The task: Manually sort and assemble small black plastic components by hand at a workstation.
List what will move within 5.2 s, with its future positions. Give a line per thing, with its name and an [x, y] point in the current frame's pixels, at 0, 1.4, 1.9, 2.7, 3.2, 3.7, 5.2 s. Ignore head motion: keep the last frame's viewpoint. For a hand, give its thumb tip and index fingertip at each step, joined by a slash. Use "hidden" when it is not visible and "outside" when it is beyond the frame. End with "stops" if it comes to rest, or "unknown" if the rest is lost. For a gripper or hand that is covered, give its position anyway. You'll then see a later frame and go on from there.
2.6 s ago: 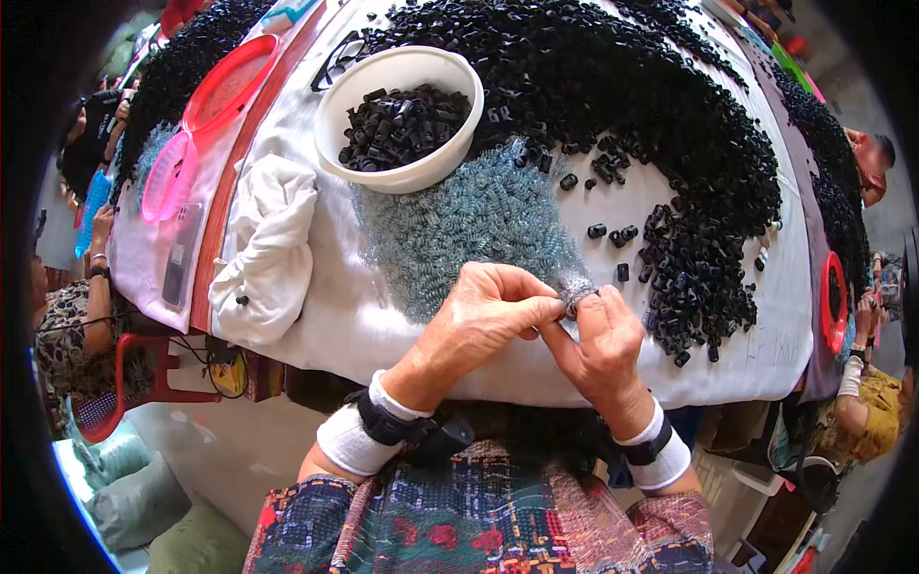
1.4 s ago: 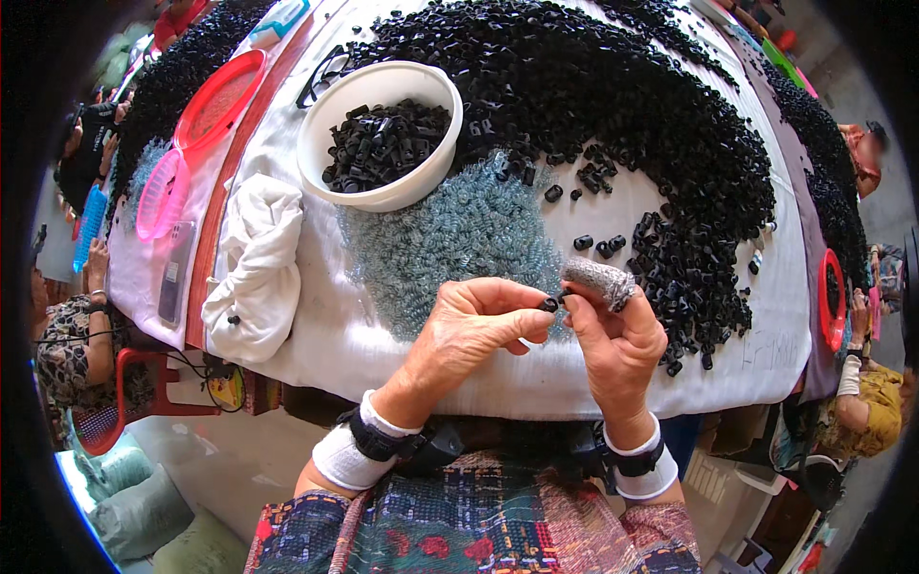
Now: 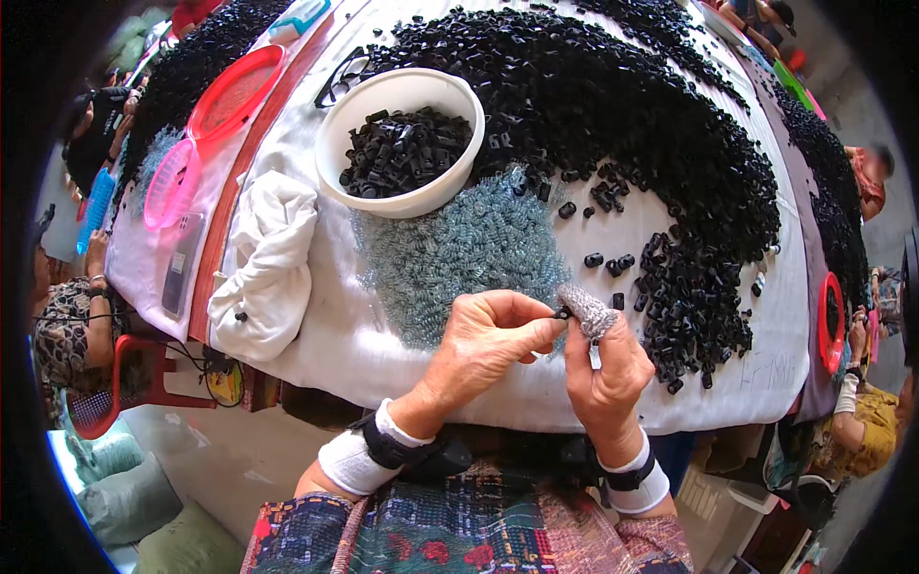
small black plastic cap: [561, 313] [555, 318] [556, 322] [559, 332] [560, 318] [554, 316] [593, 306]
left hand: [557, 325]/[554, 321] [554, 324]/[551, 324] [556, 327]/[552, 327] [553, 337]/[550, 337] [559, 332]/[558, 329] [551, 327]/[552, 314] [586, 317]/[586, 297]
right hand: [576, 324]/[580, 303] [535, 344]/[568, 316] [544, 338]/[569, 325] [542, 351]/[562, 332] [568, 326]/[563, 306] [568, 318]/[560, 298] [608, 307]/[624, 290]

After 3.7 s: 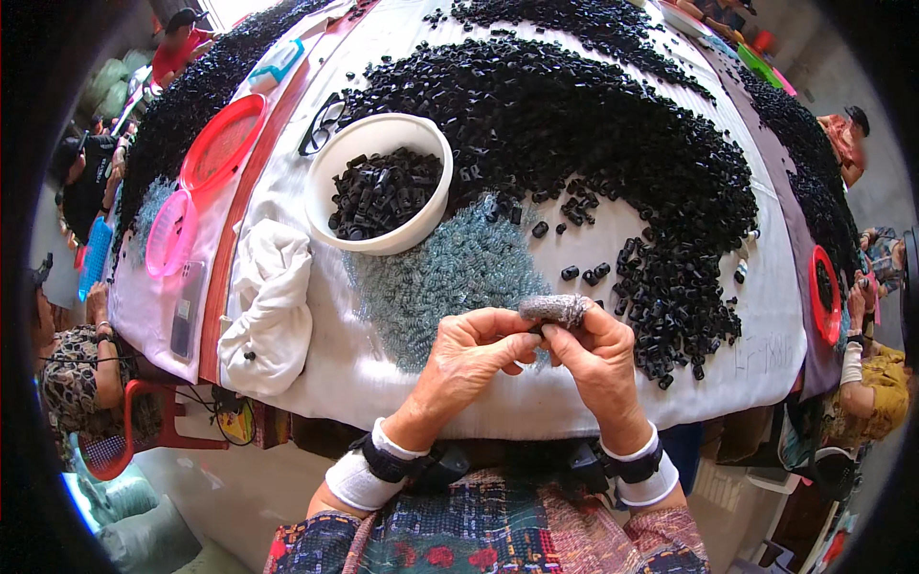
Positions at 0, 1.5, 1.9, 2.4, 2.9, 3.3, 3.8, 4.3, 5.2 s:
small black plastic cap: [537, 330] [570, 316] [574, 313] [561, 306] [557, 317] [561, 321] [556, 329] [560, 329] [543, 301]
left hand: [535, 340]/[536, 329] [565, 327]/[564, 309] [571, 325]/[566, 313] [554, 313]/[555, 313] [548, 316]/[549, 319] [553, 315]/[555, 319] [542, 324]/[545, 327] [547, 320]/[554, 324] [544, 308]/[550, 324]
right hand: [550, 330]/[540, 312] [585, 315]/[596, 298] [587, 317]/[593, 301] [556, 336]/[584, 293] [536, 339]/[563, 320] [546, 331]/[572, 317] [538, 339]/[559, 321] [547, 340]/[573, 328] [576, 321]/[578, 304]

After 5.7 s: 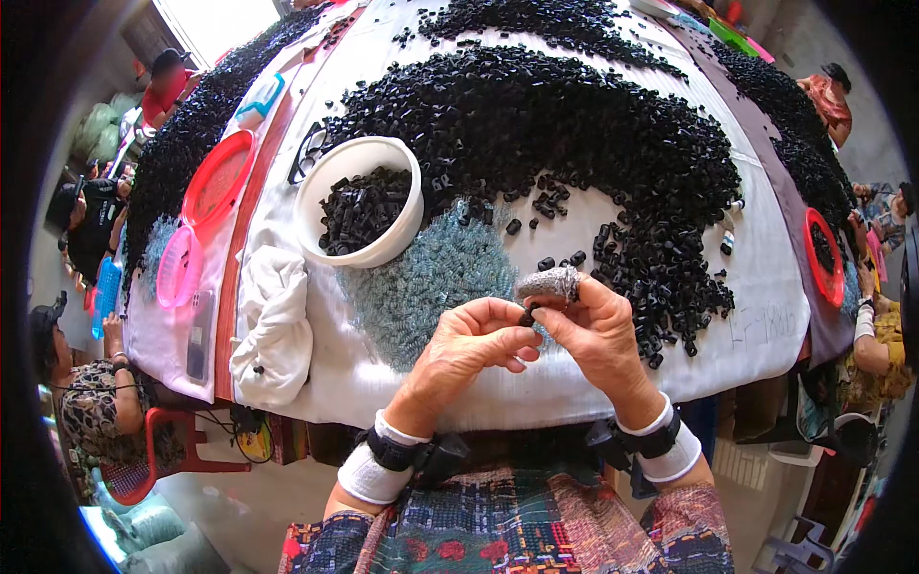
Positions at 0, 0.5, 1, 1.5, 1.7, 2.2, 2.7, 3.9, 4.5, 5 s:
right hand: [540, 313]/[532, 290] [542, 320]/[534, 293] [545, 316]/[540, 292] [543, 321]/[537, 295] [544, 320]/[536, 295] [539, 320]/[537, 303] [563, 299]/[562, 285] [534, 316]/[538, 297] [538, 327]/[537, 311] [537, 328]/[538, 318]

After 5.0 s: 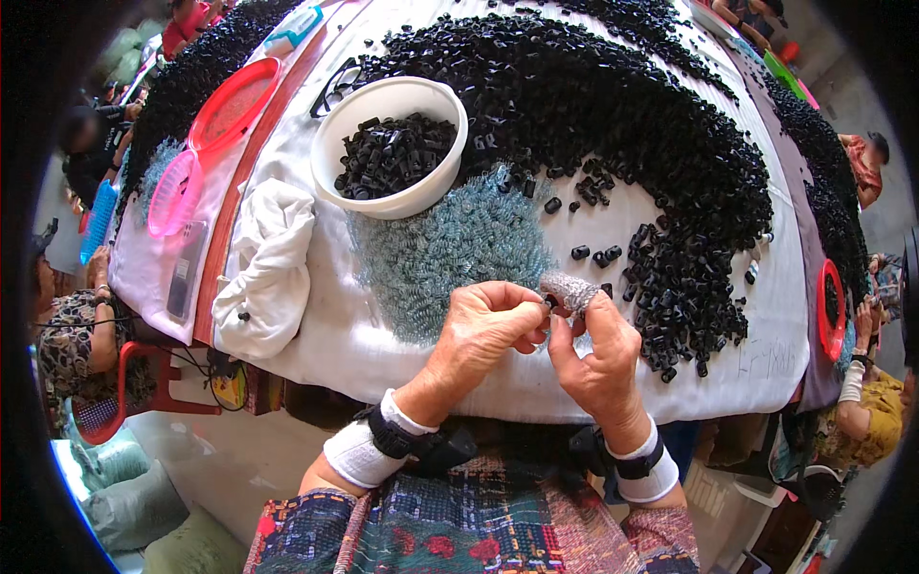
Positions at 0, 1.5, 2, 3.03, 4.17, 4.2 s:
small black plastic cap: [550, 301] [554, 315] [558, 316] [567, 319] [567, 281] [570, 282]
left hand: [544, 304]/[545, 307] [552, 315]/[553, 312] [536, 293]/[548, 305] [560, 329]/[566, 339] [547, 269]/[556, 267] [547, 269]/[557, 268]
right hand: [563, 318]/[568, 308] [543, 330]/[567, 316] [554, 320]/[582, 320] [573, 344]/[588, 318] [576, 288]/[579, 241] [566, 293]/[569, 245]

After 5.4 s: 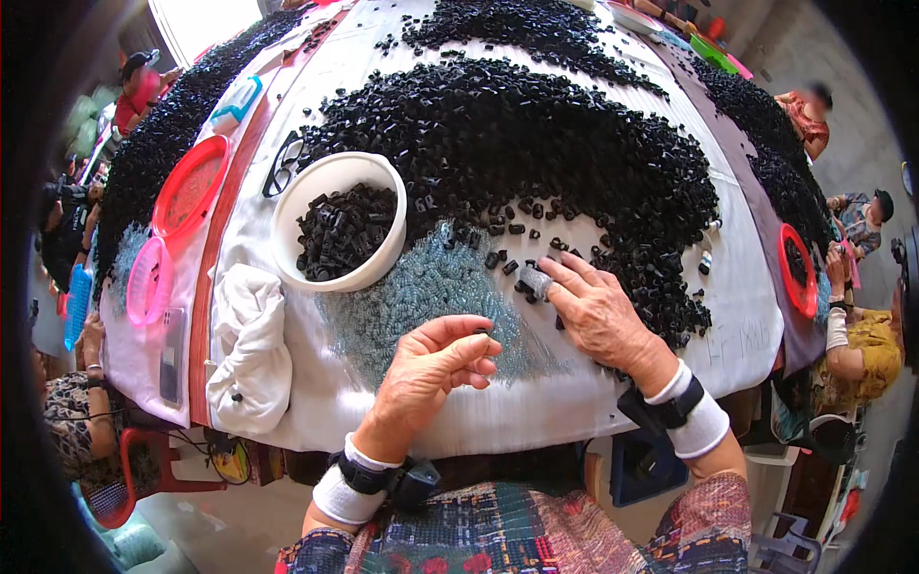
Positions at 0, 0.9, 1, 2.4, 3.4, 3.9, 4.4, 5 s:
small black plastic cap: [481, 333] [488, 343] [489, 343] [522, 361] [533, 367] [520, 363] [514, 357] [514, 359]
left hand: [478, 337]/[485, 326] [484, 350]/[489, 337] [484, 350]/[488, 338] [521, 373]/[520, 358] [533, 380]/[531, 361] [522, 375]/[521, 357] [513, 369]/[512, 352] unknown
right hand: [567, 309]/[549, 286] [582, 311]/[575, 281] [588, 305]/[582, 273] [583, 355]/[582, 337] [560, 366]/[560, 348] [534, 363]/[533, 342] [539, 355]/[537, 320] [528, 357]/[525, 332]

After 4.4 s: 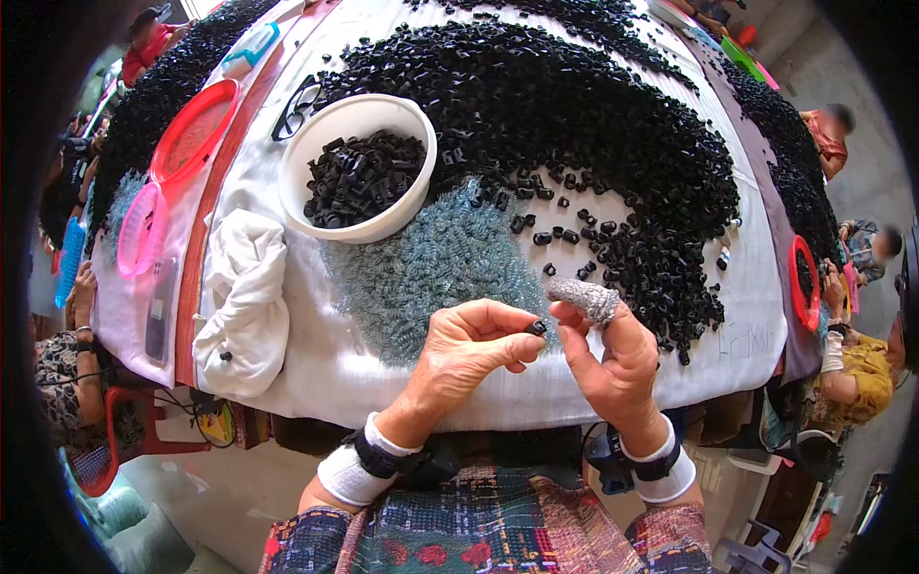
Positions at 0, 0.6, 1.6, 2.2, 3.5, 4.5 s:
right hand: [563, 329]/[568, 292] [551, 330]/[553, 303] [580, 285]/[582, 272] [578, 308]/[582, 294] [560, 323]/[568, 291] [555, 327]/[559, 308]

